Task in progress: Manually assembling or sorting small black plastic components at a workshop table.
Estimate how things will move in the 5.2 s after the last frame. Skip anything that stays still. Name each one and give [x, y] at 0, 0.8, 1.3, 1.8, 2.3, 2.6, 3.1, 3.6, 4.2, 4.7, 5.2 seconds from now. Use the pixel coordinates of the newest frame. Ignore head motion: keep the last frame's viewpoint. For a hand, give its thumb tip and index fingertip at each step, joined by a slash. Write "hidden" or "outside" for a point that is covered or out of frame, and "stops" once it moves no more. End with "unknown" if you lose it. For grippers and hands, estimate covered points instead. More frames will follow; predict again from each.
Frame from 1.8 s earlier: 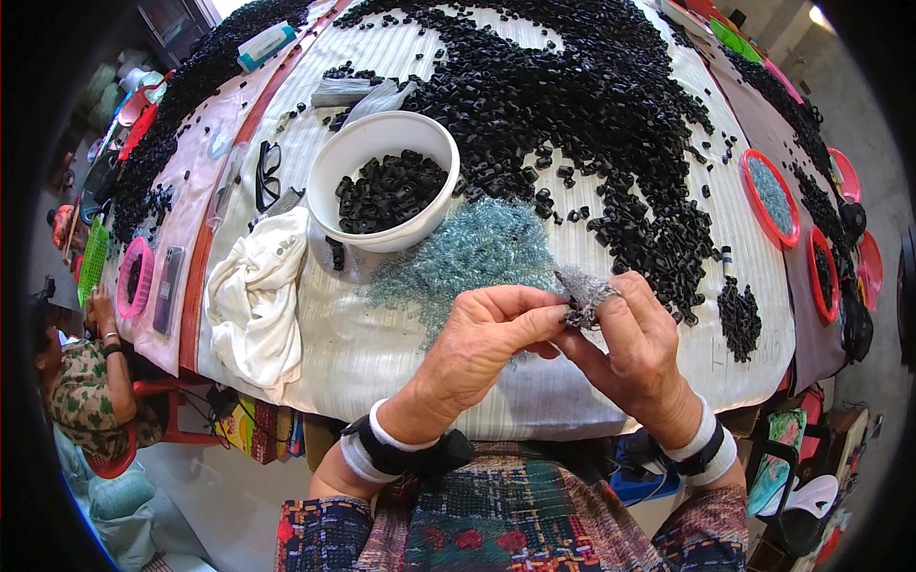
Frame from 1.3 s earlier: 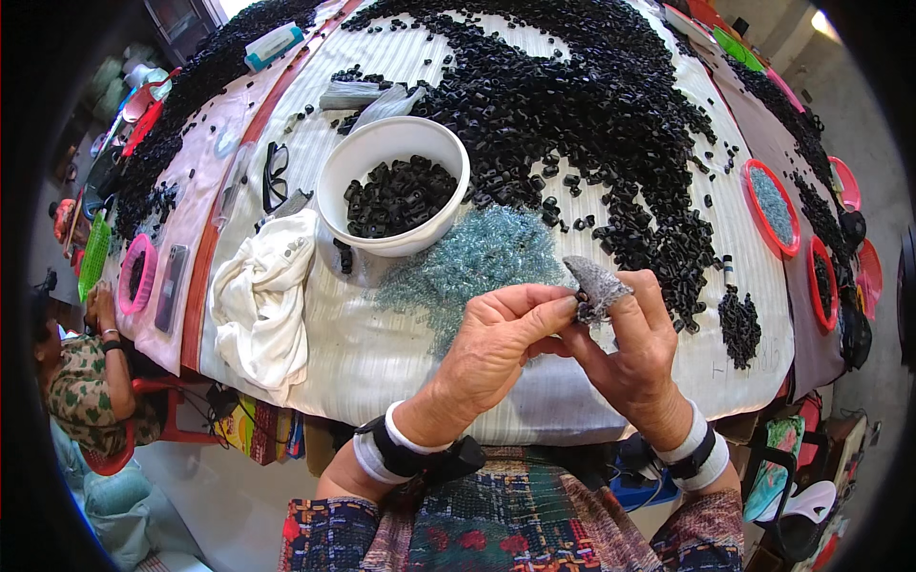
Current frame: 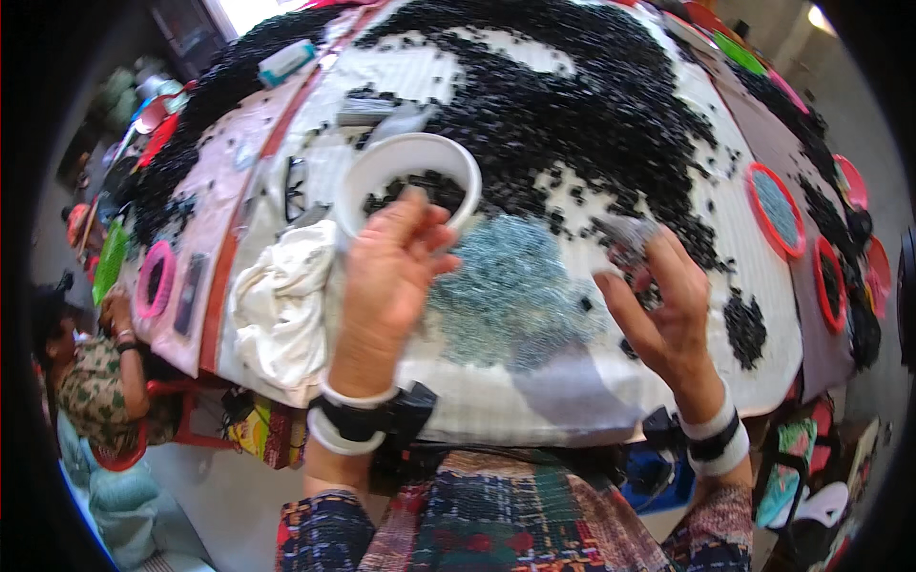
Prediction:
left hand: [402, 198]/[418, 204] [641, 421]/[641, 359] [651, 401]/[632, 366] [671, 394]/[651, 363] [647, 418]/[644, 369] [650, 419]/[648, 384] [541, 249]/[593, 262] [402, 164]/[429, 176] [329, 166]/[361, 173] [423, 147]/[413, 158] [344, 174]/[325, 174]
right hand: [605, 278]/[619, 249] [681, 128]/[680, 135] [619, 167]/[618, 143] [636, 157]/[642, 122] [724, 142]/[736, 134] [753, 150]/[759, 144] [775, 172]/[772, 161] [656, 241]/[664, 186] [455, 444]/[475, 382] [451, 419]/[470, 365] [526, 339]/[519, 268]

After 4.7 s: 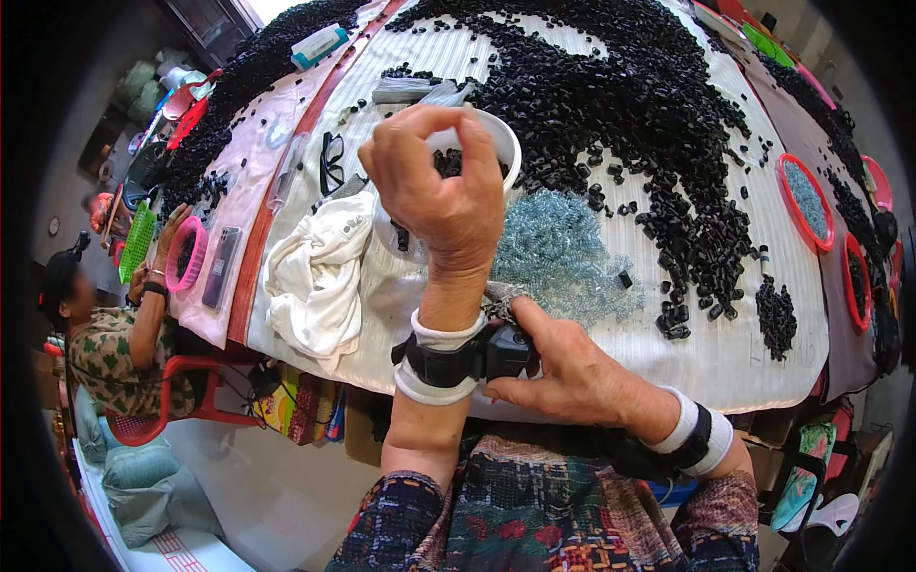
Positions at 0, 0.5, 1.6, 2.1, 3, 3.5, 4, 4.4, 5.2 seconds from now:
left hand: [481, 114]/[472, 122] [400, 137]/[380, 137] [659, 235]/[647, 228] [666, 317]/[652, 298] [653, 207]/[649, 221] [467, 102]/[486, 112] [522, 126]/[511, 133] [451, 115]/[442, 124] [461, 216]/[476, 217]
right hand: [494, 388]/[517, 334] [574, 310]/[570, 239] [469, 389]/[456, 369] [487, 286]/[494, 273] [480, 440]/[471, 422] [500, 385]/[509, 323] [483, 387]/[507, 341] [472, 394]/[497, 338] [649, 269]/[644, 246]

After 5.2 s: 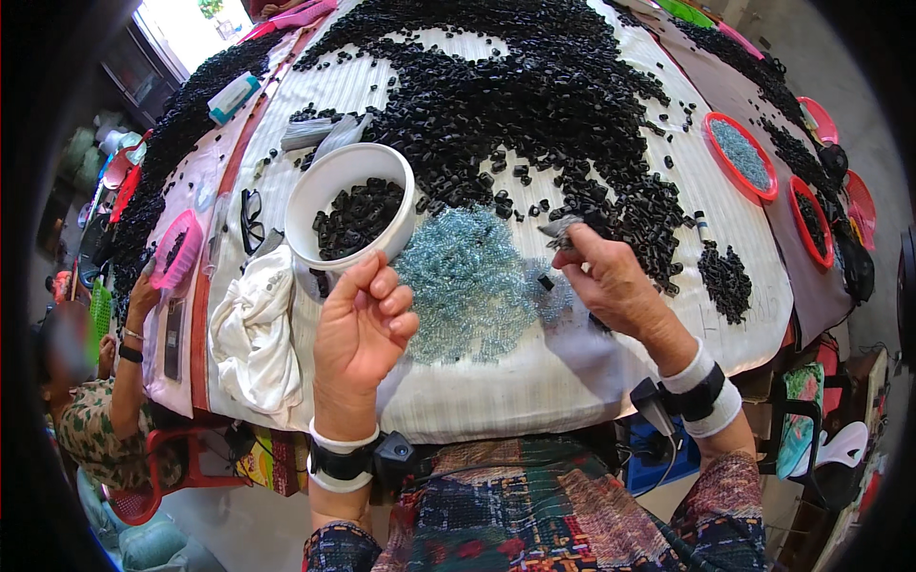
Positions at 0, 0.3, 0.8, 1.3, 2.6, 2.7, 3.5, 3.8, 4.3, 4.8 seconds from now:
black plastic cap: [545, 283] [554, 283] [561, 277] [539, 293] [509, 335] [509, 333] [520, 323] [525, 326] [531, 325] [531, 316]
left hand: [363, 257]/[376, 255] [426, 287]/[438, 289] [491, 309]/[515, 296] [501, 308]/[516, 303] [494, 345]/[506, 336] [496, 346]/[507, 336] [514, 337]/[522, 327] [522, 340]/[527, 325] [529, 341]/[535, 323] [527, 330]/[531, 314]
right hand: [572, 264]/[562, 242] [571, 288]/[555, 269] [585, 284]/[576, 264] [549, 312]/[541, 273] [602, 286]/[595, 270] [597, 287]/[589, 271] [559, 309]/[557, 285] [552, 334]/[548, 315] [571, 331]/[544, 298] [564, 334]/[548, 307]

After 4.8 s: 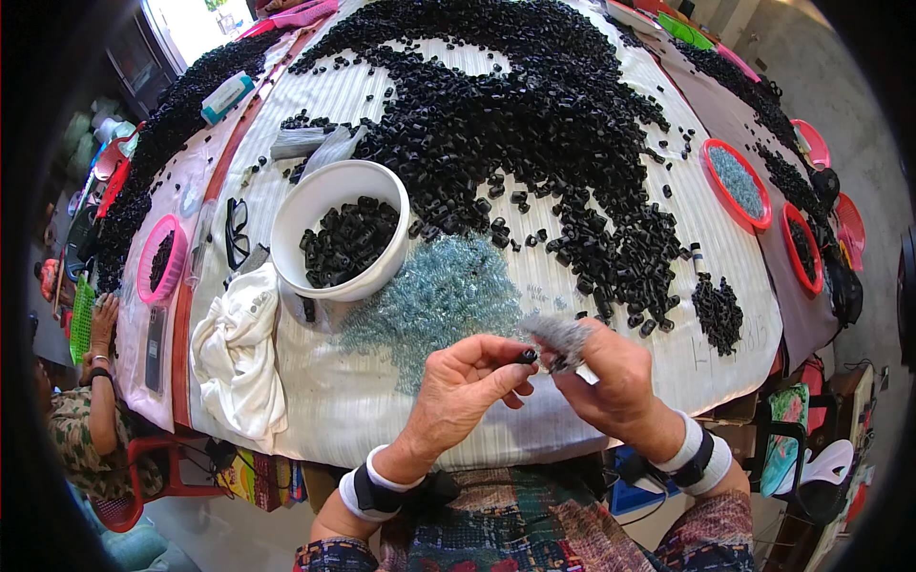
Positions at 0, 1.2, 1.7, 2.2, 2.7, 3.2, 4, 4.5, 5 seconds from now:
black plastic cap: [528, 356] [515, 362] [517, 362] [533, 367] [528, 365] [523, 360] [523, 364] [477, 332] [428, 297]
left hand: [521, 367]/[525, 349] [507, 371]/[512, 356] [510, 371]/[515, 355] [526, 380]/[531, 361] [527, 376]/[531, 359] [517, 368]/[523, 358] [513, 360]/[527, 353] [503, 354]/[514, 350] [409, 299]/[425, 293]
right hand: [559, 371]/[546, 346] [586, 320]/[585, 303] [579, 313]/[573, 300] [549, 358]/[568, 297] [543, 359]/[559, 311] [542, 363]/[534, 329] [519, 377]/[534, 344] [510, 379]/[531, 354] [581, 288]/[591, 257]

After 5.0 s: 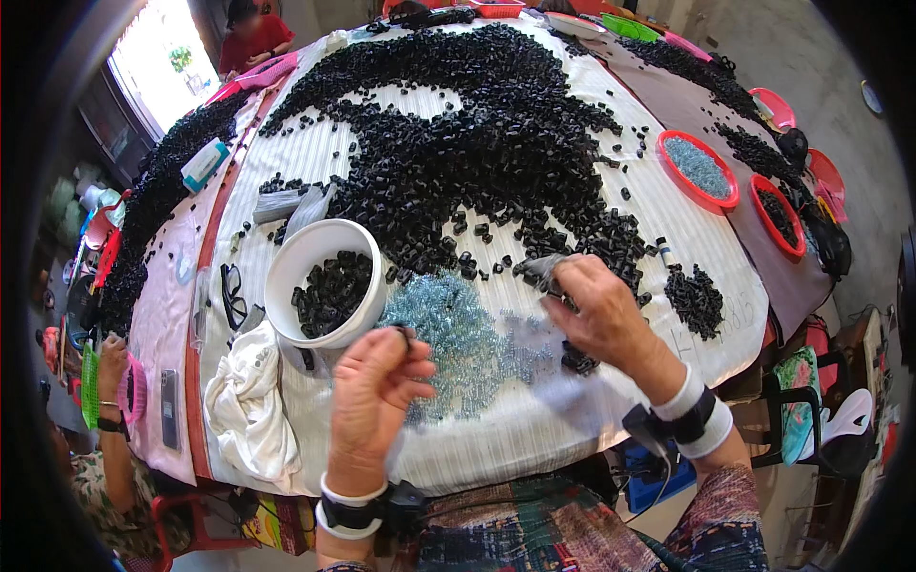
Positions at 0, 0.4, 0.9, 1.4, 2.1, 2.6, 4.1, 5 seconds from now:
black plastic cap: hidden hidden hidden [467, 365] [460, 373] [489, 383] [479, 376] [494, 388]
left hand: [388, 340]/[401, 333] [296, 295]/[309, 290] [413, 353]/[420, 344] [454, 358]/[460, 350] [454, 378]/[458, 360] [482, 390]/[486, 375] [479, 387]/[479, 371] [492, 396]/[493, 382]
right hand: [546, 305]/[551, 275] [562, 312]/[554, 285] [550, 316]/[528, 292] [547, 312]/[531, 271] [540, 338]/[529, 331] [535, 361]/[514, 317] [565, 323]/[557, 294] [559, 347]/[550, 333]

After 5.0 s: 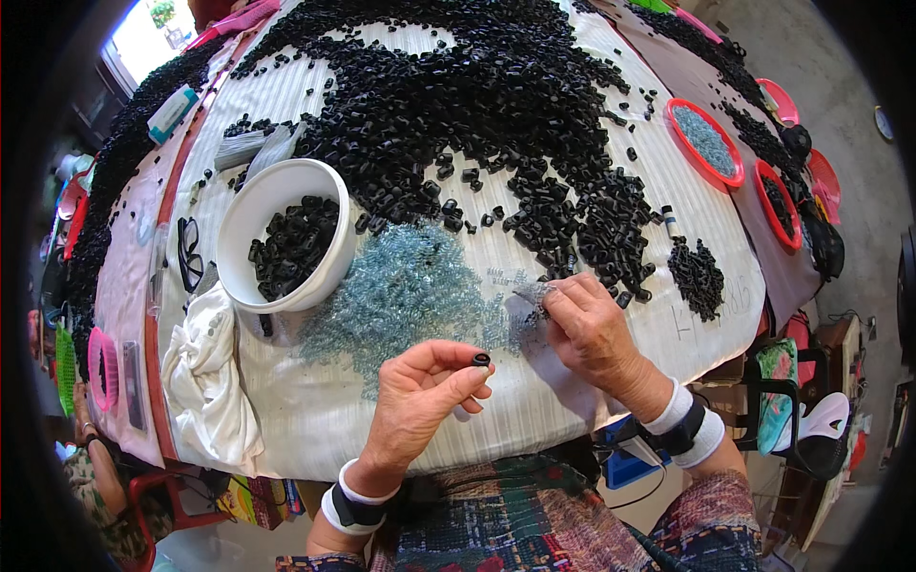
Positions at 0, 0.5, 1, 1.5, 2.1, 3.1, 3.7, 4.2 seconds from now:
black plastic cap: [481, 360] [491, 354] [511, 341] [472, 317] [489, 333] [474, 354] [476, 350] [473, 346]
left hand: [479, 371]/[479, 353] [485, 367]/[485, 351] [510, 358]/[506, 336] [482, 328]/[474, 315] [484, 348]/[482, 326] [466, 366]/[470, 345] [468, 356]/[472, 343] [466, 357]/[471, 339]
right hand: [553, 315]/[545, 299] [551, 322]/[546, 302] [534, 340]/[531, 322] [525, 324]/[523, 300] [518, 340]/[516, 321] [573, 284]/[562, 267] [589, 278]/[578, 261] [575, 279]/[568, 264]

